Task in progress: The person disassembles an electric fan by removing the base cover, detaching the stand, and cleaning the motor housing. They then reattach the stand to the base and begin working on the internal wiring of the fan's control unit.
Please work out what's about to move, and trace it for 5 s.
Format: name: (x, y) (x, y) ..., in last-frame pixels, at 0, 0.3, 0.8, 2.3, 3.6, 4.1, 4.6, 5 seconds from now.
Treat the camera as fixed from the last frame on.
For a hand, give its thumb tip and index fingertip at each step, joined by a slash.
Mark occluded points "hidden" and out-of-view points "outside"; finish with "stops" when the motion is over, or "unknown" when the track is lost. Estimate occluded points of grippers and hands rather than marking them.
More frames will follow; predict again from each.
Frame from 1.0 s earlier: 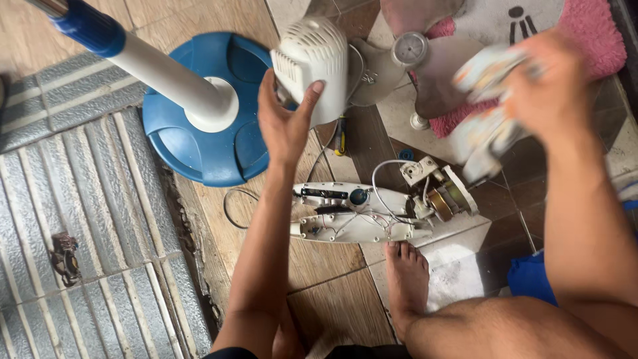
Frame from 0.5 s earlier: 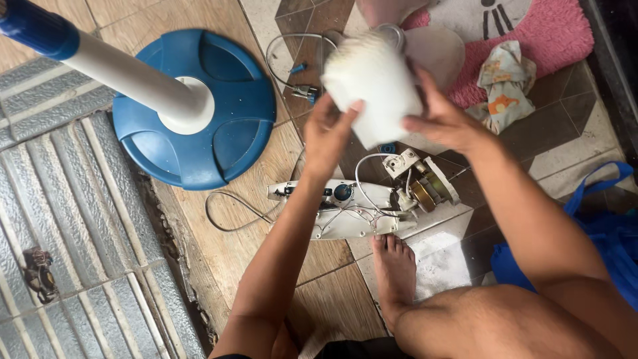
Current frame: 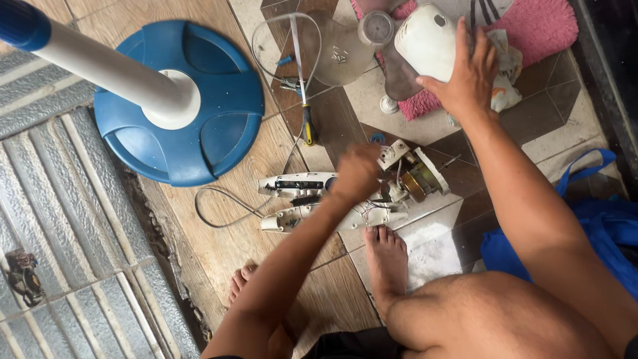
white vented motor cover: (430, 45) (416, 65) (388, 80) (421, 72) stops
left hand: (388, 181)/(380, 149) (414, 217)/(410, 170) (344, 160)/(341, 147) (330, 180)/(330, 170) (328, 173)/(326, 174) (316, 173)/(318, 170) (302, 174)/(304, 169) (291, 187)/(298, 182)
right hand: (420, 85)/(468, 19) (426, 115)/(439, 92) (405, 108)/(424, 71) (394, 165)/(394, 168) (382, 201)/(379, 210) (332, 215)/(333, 202) (314, 204)/(313, 193) (314, 203)/(313, 193)

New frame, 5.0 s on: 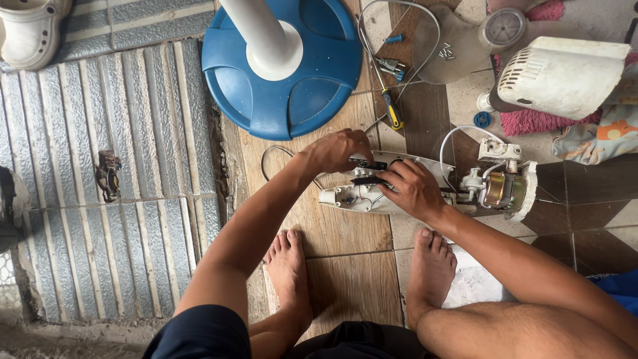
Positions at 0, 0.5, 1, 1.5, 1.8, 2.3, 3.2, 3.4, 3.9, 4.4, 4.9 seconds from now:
small black and white switch part: hidden hidden (375, 144) (395, 143) (406, 138) (423, 140) (424, 122) (422, 131) (419, 132) stops
left hand: (360, 164)/(368, 161) (359, 157)/(364, 152) (366, 145)/(374, 132) (384, 143)/(395, 129) (392, 147)/(401, 131) (412, 149)/(416, 138) (415, 135)/(415, 113) (388, 163)/(383, 143) (368, 192)/(371, 167) (373, 189)/(372, 167) (372, 191)/(369, 174)
right hand: (380, 187)/(382, 177) (381, 187)/(384, 176) (391, 176)/(399, 156) (403, 148)/(404, 134) (415, 144)/(412, 133) (437, 143)/(424, 133) (434, 131)/(428, 127) (420, 135)/(425, 128) (395, 166)/(404, 142) (387, 191)/(393, 169) (386, 193)/(388, 172)

